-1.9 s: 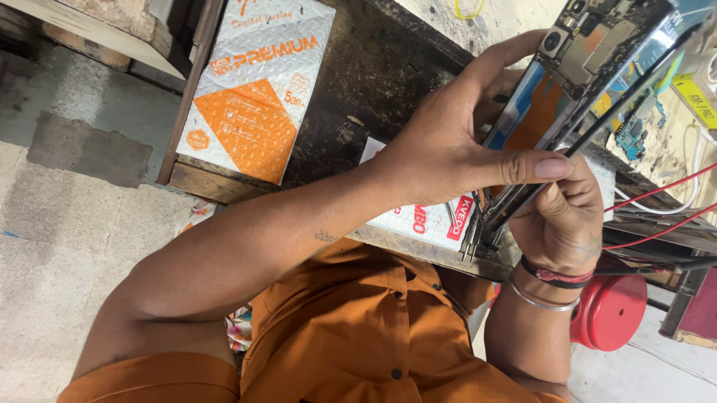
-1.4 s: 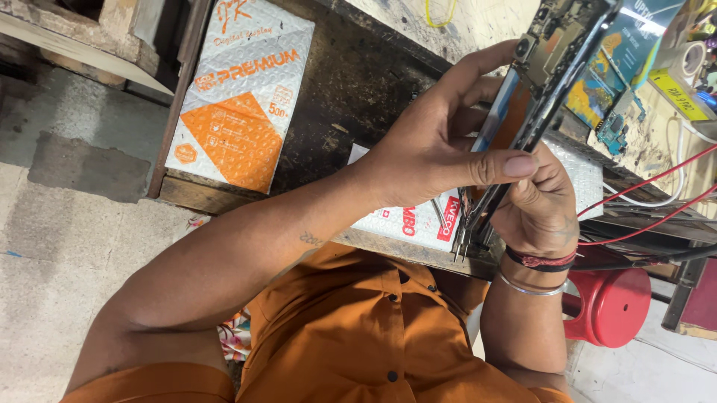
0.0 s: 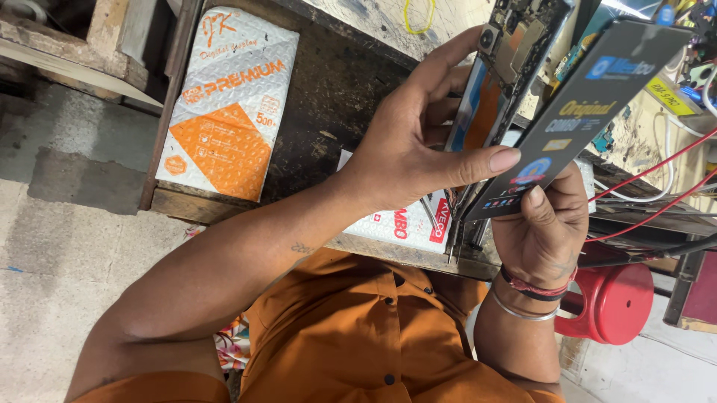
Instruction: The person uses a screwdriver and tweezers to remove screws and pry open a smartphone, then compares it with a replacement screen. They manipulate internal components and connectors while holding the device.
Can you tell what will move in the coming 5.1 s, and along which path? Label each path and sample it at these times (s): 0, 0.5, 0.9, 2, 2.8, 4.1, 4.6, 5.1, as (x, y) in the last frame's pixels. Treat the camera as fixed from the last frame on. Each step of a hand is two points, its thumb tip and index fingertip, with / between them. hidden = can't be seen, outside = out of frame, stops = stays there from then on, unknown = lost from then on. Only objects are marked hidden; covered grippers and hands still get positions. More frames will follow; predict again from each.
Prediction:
opened smartphone with orange flex cable: (496, 95) (492, 90) (494, 100) (473, 137) (457, 143) (455, 149) (444, 144) (443, 138)
replacement screen with black front and silver back: (577, 121) (599, 176) (577, 132) (500, 201) (492, 184) stops
left hand: (500, 165)/(475, 42) (502, 162)/(466, 40) (497, 168)/(474, 44) (473, 145)/(459, 74) (442, 121)/(471, 106) (447, 132)/(468, 102) (429, 112)/(454, 88) (426, 118)/(457, 101)
right hand: (536, 194)/(538, 171) (536, 213)/(549, 185) (534, 202)/(537, 179) (501, 230)/(503, 213) (462, 241)/(478, 232) (443, 230)/(442, 218) (443, 222)/(443, 214) (448, 243)/(438, 225)

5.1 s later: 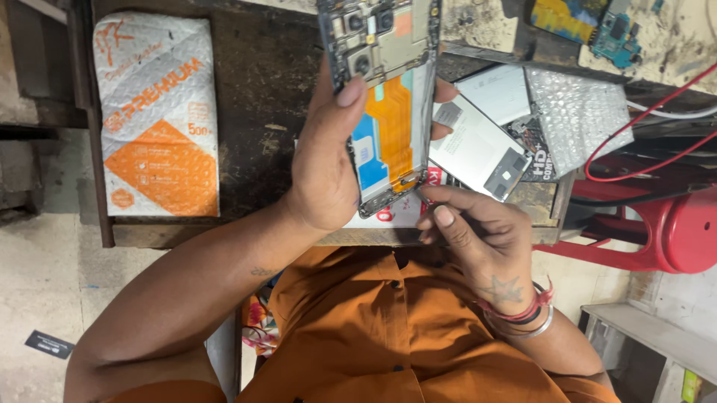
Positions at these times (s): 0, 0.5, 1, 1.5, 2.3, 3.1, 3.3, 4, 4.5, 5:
opened smartphone with orange flex cable: (384, 103) (377, 100) (379, 103) (378, 96) (397, 96) (424, 97) (414, 84) stops
left hand: (349, 85)/(396, 48) (339, 90)/(386, 50) (341, 94)/(396, 57) (342, 87)/(397, 52) (418, 139)/(434, 66) (434, 165)/(470, 77) (423, 156)/(456, 53) (420, 150)/(453, 55) (415, 149)/(455, 60) (422, 144)/(450, 70)
right hand: (440, 214)/(429, 194) (430, 221)/(417, 188) (430, 209)/(418, 193) (413, 202)/(424, 183) (427, 158)/(438, 146) (443, 154)/(459, 139) (464, 178)/(485, 168) (431, 204)/(435, 187) (421, 199)/(428, 185) (425, 196)/(423, 182)

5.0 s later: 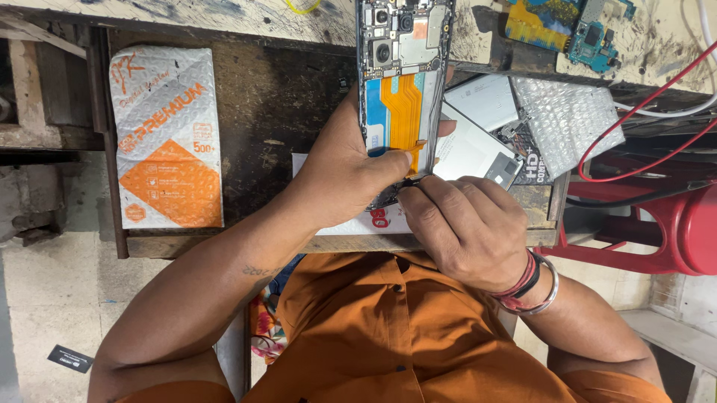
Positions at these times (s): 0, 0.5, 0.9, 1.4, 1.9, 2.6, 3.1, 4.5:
left hand: (409, 150)/(430, 81) (405, 153)/(429, 74) (407, 159)/(433, 71) (413, 158)/(429, 68) (414, 156)/(429, 64) (404, 159)/(430, 71) (412, 153)/(428, 73) (404, 158)/(424, 80)
right hand: (413, 199)/(409, 186) (421, 206)/(410, 185) (410, 202)/(426, 192) (409, 222)/(411, 204) (395, 230)/(396, 205) (391, 233)/(394, 208) (399, 234)/(401, 211) (416, 210)/(429, 182)

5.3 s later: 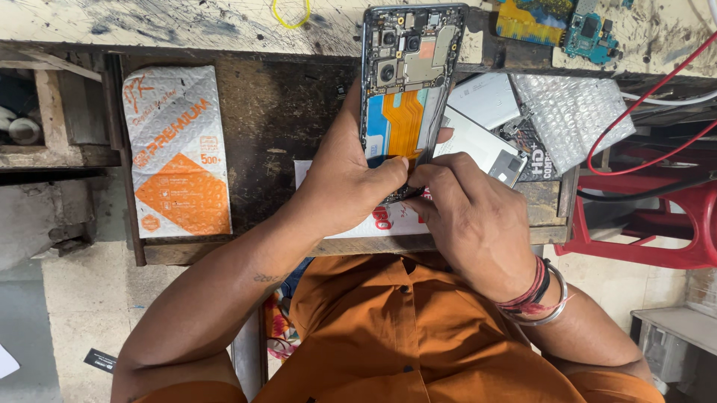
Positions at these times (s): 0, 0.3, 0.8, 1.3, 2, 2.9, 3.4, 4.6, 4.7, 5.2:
opened smartphone with orange flex cable: (406, 103) (405, 103) (397, 100) (405, 104) (406, 102) (403, 100) (401, 102) (398, 102) (398, 102) (380, 99)
left hand: (396, 159)/(405, 73) (397, 158)/(404, 72) (392, 157)/(401, 73) (396, 157)/(400, 73) (388, 161)/(395, 74) (387, 158)/(395, 72) (387, 157)/(395, 74) (385, 154)/(395, 80) (384, 159)/(393, 87) (376, 154)/(380, 70)

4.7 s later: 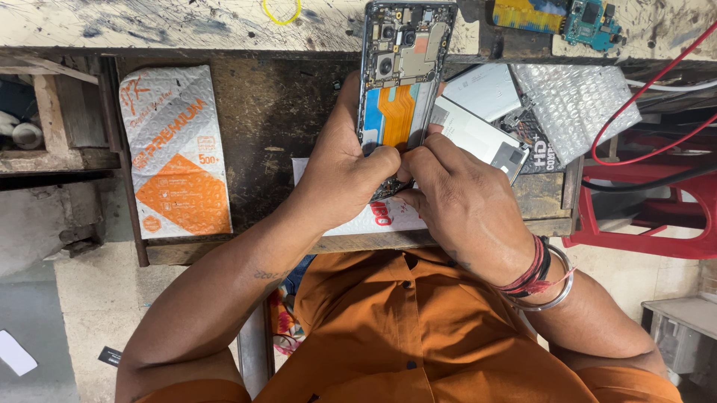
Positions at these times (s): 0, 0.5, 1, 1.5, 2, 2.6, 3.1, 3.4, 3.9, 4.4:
opened smartphone with orange flex cable: (401, 96) (382, 93) (392, 94) (389, 97) (357, 98) (355, 121) (338, 122) (355, 118) (364, 97) (356, 99)
left hand: (386, 154)/(396, 80) (378, 149)/(382, 63) (386, 151)/(386, 65) (385, 149)/(383, 68) (376, 157)/(383, 61) (388, 143)/(326, 22) (349, 157)/(372, 13) (376, 149)/(359, 35) (299, 112)/(411, 65) (291, 96)/(403, 77)
right hand: (413, 198)/(412, 168) (404, 201)/(411, 177) (410, 198)/(414, 174) (406, 201)/(412, 177) (416, 209)/(408, 189) (431, 200)/(438, 178) (406, 222)/(414, 207) (418, 206)/(428, 186) (414, 201)/(402, 176) (420, 205)/(428, 183)

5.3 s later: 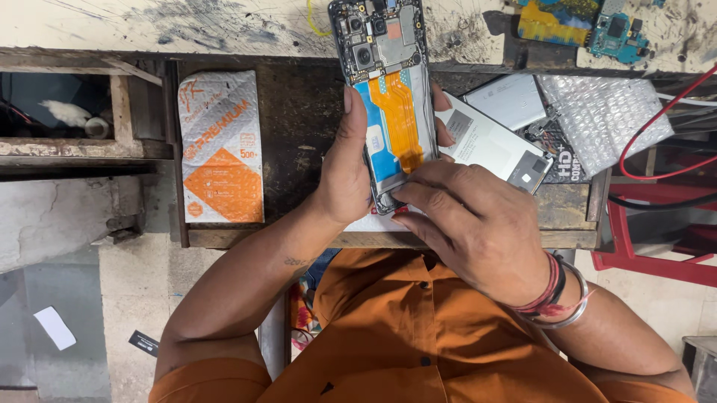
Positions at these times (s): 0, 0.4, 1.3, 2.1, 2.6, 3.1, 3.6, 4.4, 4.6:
opened smartphone with orange flex cable: (388, 101) (385, 99) (385, 98) (387, 99) (384, 99) (378, 99) (374, 103) (358, 98) (363, 95)
left hand: (337, 97)/(427, 95) (336, 94)/(424, 92) (341, 98)/(420, 91) (349, 101)/(424, 98) (342, 96)/(421, 91) (330, 93)/(412, 88) (329, 91)/(406, 87) (308, 91)/(392, 86) (310, 87)/(399, 76)
right hand: (405, 223)/(403, 191) (404, 216)/(400, 187) (403, 206)/(396, 181) (408, 214)/(404, 191) (412, 213)/(395, 194) (424, 233)/(415, 219) (512, 222)/(551, 163) (445, 208)/(438, 181) (453, 209)/(440, 178)

